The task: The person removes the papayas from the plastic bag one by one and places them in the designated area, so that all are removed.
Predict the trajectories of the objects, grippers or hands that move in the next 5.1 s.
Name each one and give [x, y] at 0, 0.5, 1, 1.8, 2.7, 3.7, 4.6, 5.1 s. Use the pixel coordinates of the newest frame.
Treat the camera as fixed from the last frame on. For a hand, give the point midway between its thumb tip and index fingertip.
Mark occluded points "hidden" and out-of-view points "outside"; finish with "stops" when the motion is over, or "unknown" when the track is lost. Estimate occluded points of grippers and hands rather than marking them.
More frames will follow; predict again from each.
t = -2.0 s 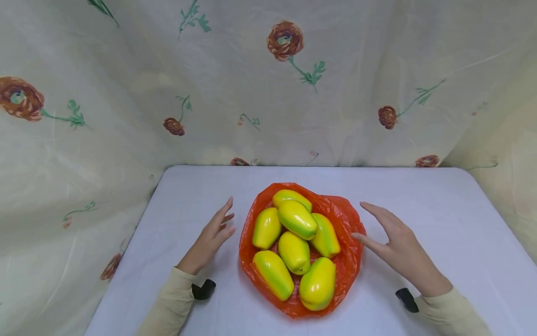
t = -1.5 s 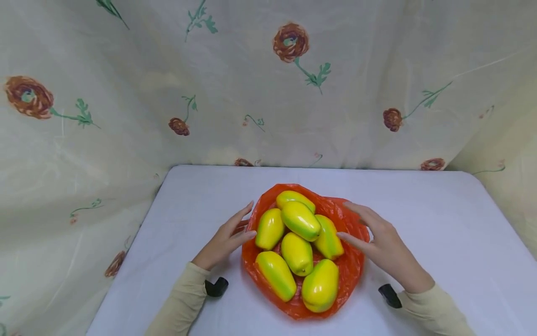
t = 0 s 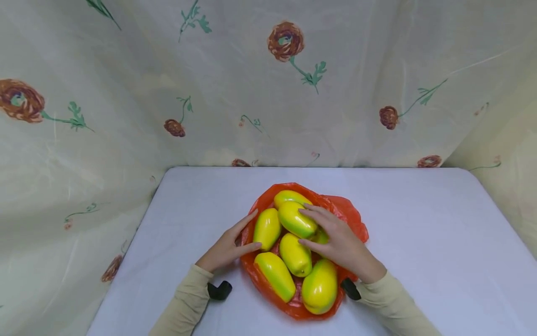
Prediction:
yellow-green papaya: [297, 219] [297, 219] [297, 219] [308, 211] [351, 206] [370, 206] [374, 213] [374, 214]
right hand: [303, 223] [303, 223] [304, 222] [316, 216] [357, 210] [372, 209] stops

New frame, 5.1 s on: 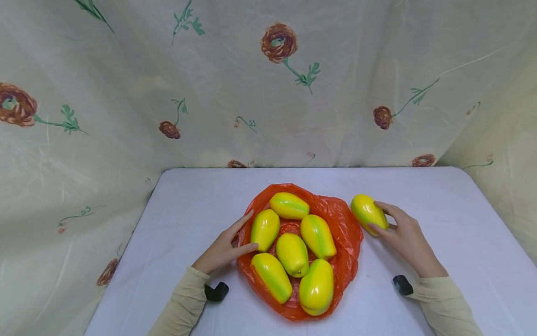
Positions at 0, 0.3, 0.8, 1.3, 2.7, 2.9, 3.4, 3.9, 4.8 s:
right hand: [370, 211] [372, 211] [372, 212] [375, 209] [329, 218] [322, 220] [300, 232] [292, 239] [289, 246]

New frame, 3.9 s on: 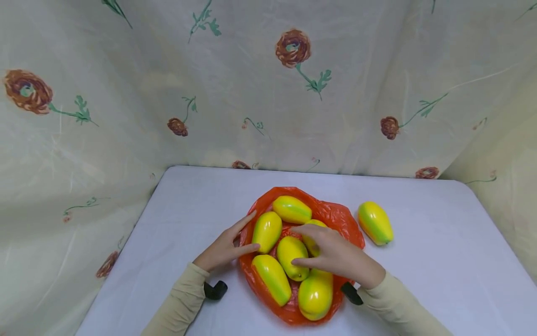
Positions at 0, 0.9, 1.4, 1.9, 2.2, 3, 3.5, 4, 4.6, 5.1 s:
yellow-green papaya: [293, 258] [293, 257] [293, 257] [294, 255] [295, 254] [307, 244] [324, 232] [348, 222] [373, 218] [385, 217]
right hand: [295, 242] [291, 249] [291, 250] [292, 248] [294, 247] [310, 237] [328, 224] [351, 217] [375, 214] [386, 212]

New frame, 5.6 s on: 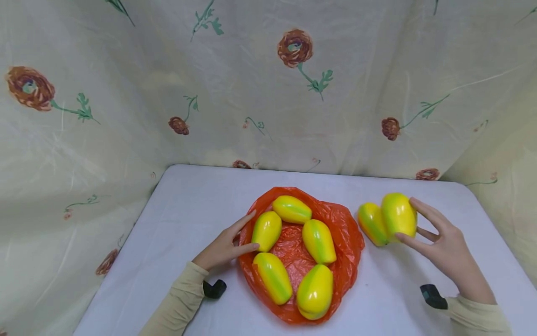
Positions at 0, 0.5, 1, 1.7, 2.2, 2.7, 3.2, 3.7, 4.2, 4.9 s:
yellow-green papaya: [399, 217] [407, 218] [409, 222] [407, 230] stops
right hand: [400, 212] [406, 213] [406, 216] [401, 222] [399, 222] [400, 222] [406, 215] [384, 215] [348, 218] [317, 225]

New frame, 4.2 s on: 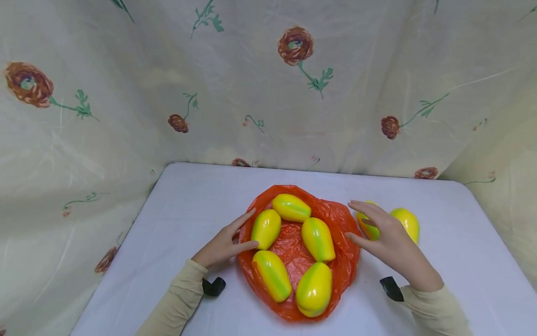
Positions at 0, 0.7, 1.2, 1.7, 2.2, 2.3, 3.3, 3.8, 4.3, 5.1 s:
yellow-green papaya: [318, 240] [318, 240] [318, 240] [317, 240] [318, 239] [319, 239] [345, 227] [359, 238] [370, 251] [371, 262]
right hand: [348, 217] [316, 223] [314, 227] [311, 229] [312, 228] [313, 227] [342, 215] [353, 226] [361, 238] [361, 248]

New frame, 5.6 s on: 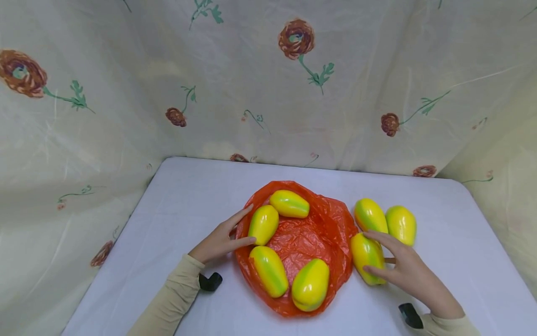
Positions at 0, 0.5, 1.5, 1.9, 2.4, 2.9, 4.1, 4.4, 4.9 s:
yellow-green papaya: [310, 285] [310, 285] [310, 285] [310, 285] [310, 285] [307, 288] [312, 284] [312, 281] [315, 268]
right hand: [361, 244] [361, 245] [339, 244] [318, 256] [306, 274] [303, 281] [305, 273] [306, 273] [312, 260]

